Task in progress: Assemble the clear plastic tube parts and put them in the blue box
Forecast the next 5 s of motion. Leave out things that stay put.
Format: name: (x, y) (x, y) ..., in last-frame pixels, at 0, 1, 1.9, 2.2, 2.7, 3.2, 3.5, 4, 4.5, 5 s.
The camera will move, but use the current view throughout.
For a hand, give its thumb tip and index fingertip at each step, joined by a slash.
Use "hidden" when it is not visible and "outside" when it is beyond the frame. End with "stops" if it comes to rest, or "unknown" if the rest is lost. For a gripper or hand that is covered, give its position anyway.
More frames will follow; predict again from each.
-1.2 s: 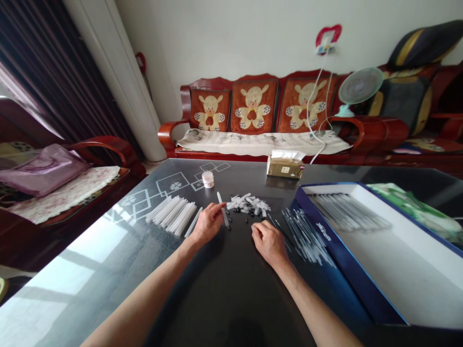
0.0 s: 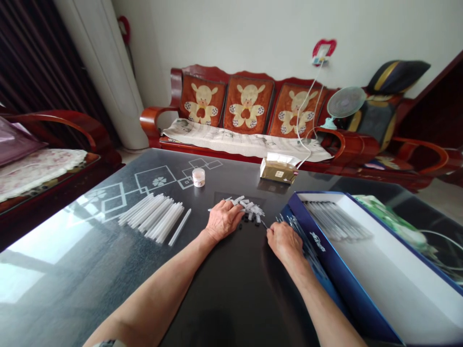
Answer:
thin pen ink refill: (268, 229) (263, 208) (246, 205) (238, 204) hidden hidden hidden hidden hidden hidden
small black end plug: hidden hidden hidden hidden (237, 220) (239, 209) (239, 208) (238, 208) (238, 208) hidden
left hand: (242, 213)/(241, 208) (239, 210)/(238, 207) (237, 209)/(240, 203) (233, 206)/(237, 197) (230, 205)/(233, 200) (235, 209)/(238, 204) (235, 210)/(239, 205) (235, 211)/(238, 209) (236, 208)/(238, 206) (240, 211)/(243, 209)
right hand: (269, 229)/(270, 236) (260, 202)/(252, 206) (260, 199)/(259, 200) (241, 208)/(238, 208) (238, 221)/(234, 222) (244, 205)/(243, 202) (242, 206)/(241, 203) (242, 206)/(240, 204) (241, 207)/(240, 203) (246, 207)/(243, 213)

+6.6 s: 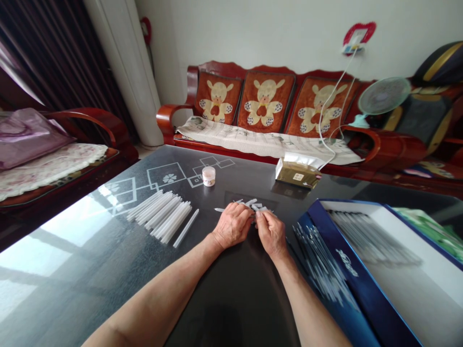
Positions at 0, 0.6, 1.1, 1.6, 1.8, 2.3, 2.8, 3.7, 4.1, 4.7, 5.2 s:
clear plastic pen tube: (234, 212) (233, 212) (233, 209) (233, 200) (232, 203) (228, 200) (229, 201) (241, 214) (247, 214) (242, 214) (242, 214)
translucent pen cap: hidden hidden hidden hidden hidden hidden (249, 218) (258, 208) (260, 209) (255, 210) (254, 211)
left hand: (252, 218)/(254, 216) (252, 218)/(253, 216) (251, 216)/(254, 210) (235, 195)/(237, 199) (235, 195)/(236, 192) (233, 199)/(234, 195) (234, 199)/(236, 196) (250, 216)/(251, 213) (252, 216)/(249, 224) (251, 216)/(249, 220) (250, 216)/(249, 217)
right hand: (259, 213)/(256, 222) (261, 212)/(257, 222) (257, 213)/(255, 218) (244, 221)/(243, 223) (240, 226)/(237, 227) (256, 217)/(249, 207) (253, 218)/(246, 214) (263, 209)/(262, 204) (263, 209)/(261, 204) (260, 207)/(260, 207) (260, 207)/(259, 208)

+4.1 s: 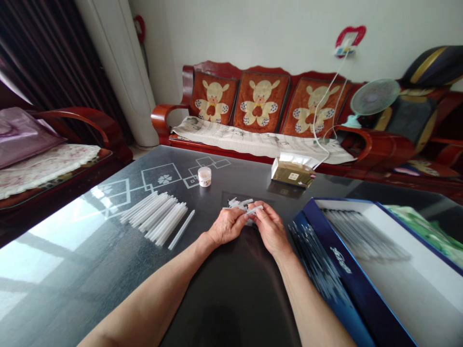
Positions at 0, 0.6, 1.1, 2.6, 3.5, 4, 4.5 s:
clear plastic pen tube: (243, 214) (238, 214) (238, 214) (348, 226) hidden hidden hidden
clear plastic pen tube: (182, 229) (182, 229) (182, 229) (182, 229) (182, 229) (190, 225) (197, 221)
left hand: (248, 216)/(245, 224) (247, 216)/(244, 220) (246, 216)/(245, 217) (238, 212)/(246, 201) (241, 212)/(247, 205) (191, 221)/(191, 221) (195, 223)/(203, 220)
right hand: (259, 209)/(256, 203) (256, 207)/(255, 207) (255, 207)/(255, 207) (339, 230)/(339, 240) (256, 233)/(252, 234) (257, 233)/(252, 237) (257, 233)/(253, 238)

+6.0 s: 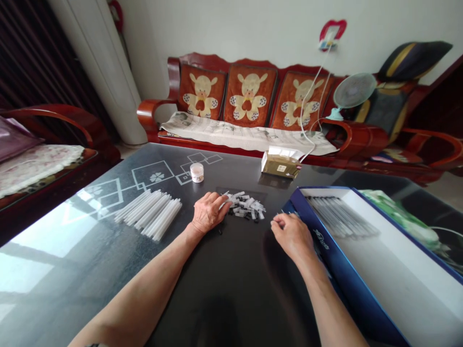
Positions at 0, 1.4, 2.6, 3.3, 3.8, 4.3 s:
clear plastic pen tube: (216, 203) (213, 205) (206, 202) (207, 201) (209, 203) (213, 203)
thin pen ink refill: (279, 224) (249, 203) hidden hidden hidden hidden
small black end plug: hidden hidden (220, 233) (221, 229) (236, 202) (234, 201)
left hand: (228, 203)/(227, 198) (233, 207)/(233, 201) (221, 198)/(227, 187) (222, 197)/(224, 193) (227, 201)/(228, 197) (231, 204)/(232, 201)
right hand: (273, 221)/(273, 222) (244, 199)/(240, 199) (226, 217)/(223, 216) (225, 230)/(221, 232) (240, 200)/(240, 197) (237, 203)/(235, 198)

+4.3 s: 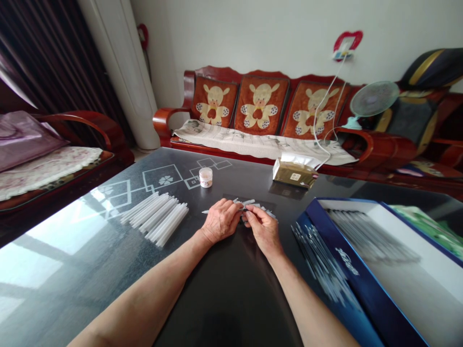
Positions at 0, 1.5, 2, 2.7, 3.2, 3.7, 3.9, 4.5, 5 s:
clear plastic pen tube: (221, 210) (227, 210) (227, 210) (226, 211) (227, 212) (227, 198) (217, 198) (225, 202) (226, 203)
small black end plug: (244, 209) hidden hidden hidden hidden (240, 213) (224, 214) hidden hidden
left hand: (240, 212)/(242, 209) (245, 217)/(247, 211) (245, 218)/(248, 212) (245, 218)/(247, 212) (246, 218)/(249, 212) (228, 193)/(231, 201) (218, 188)/(221, 191) (230, 201)/(232, 195) (232, 202)/(233, 197)
right hand: (247, 211)/(245, 206) (251, 211)/(248, 220) (251, 212)/(249, 219) (253, 212)/(250, 221) (251, 212)/(251, 223) (248, 214)/(244, 221) (237, 224)/(233, 225) (258, 217)/(252, 212) (245, 224)/(244, 221)

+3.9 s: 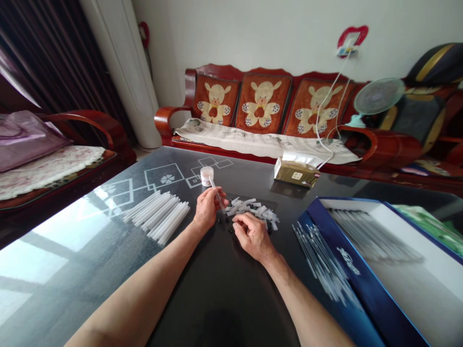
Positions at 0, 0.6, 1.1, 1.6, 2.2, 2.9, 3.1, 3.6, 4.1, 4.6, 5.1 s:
clear plastic pen tube: (218, 197) (226, 201) (227, 202) (236, 210) (238, 212) (240, 213) (238, 212) (239, 212) (234, 217) (272, 225) (354, 231)
translucent pen cap: hidden hidden (246, 221) (259, 205) (253, 208) (253, 207) (251, 207) (260, 213) (271, 220) (284, 229) hidden
left hand: (219, 187)/(222, 190) (231, 200)/(233, 194) (233, 201)/(235, 196) (244, 213)/(246, 207) (246, 215)/(245, 216) (249, 214)/(247, 218) (247, 214)/(245, 215) (240, 208)/(242, 202) (233, 220)/(233, 220) (256, 225)/(257, 212) (215, 213)/(219, 207)
right hand: (238, 223)/(234, 224) (259, 217)/(254, 211) (246, 223)/(245, 220) (264, 204)/(265, 199) (256, 207)/(256, 203) (257, 205)/(256, 201) (258, 205)/(256, 200) (249, 217)/(244, 215) (248, 221)/(242, 211) (297, 235)/(291, 233) (362, 240)/(356, 243)

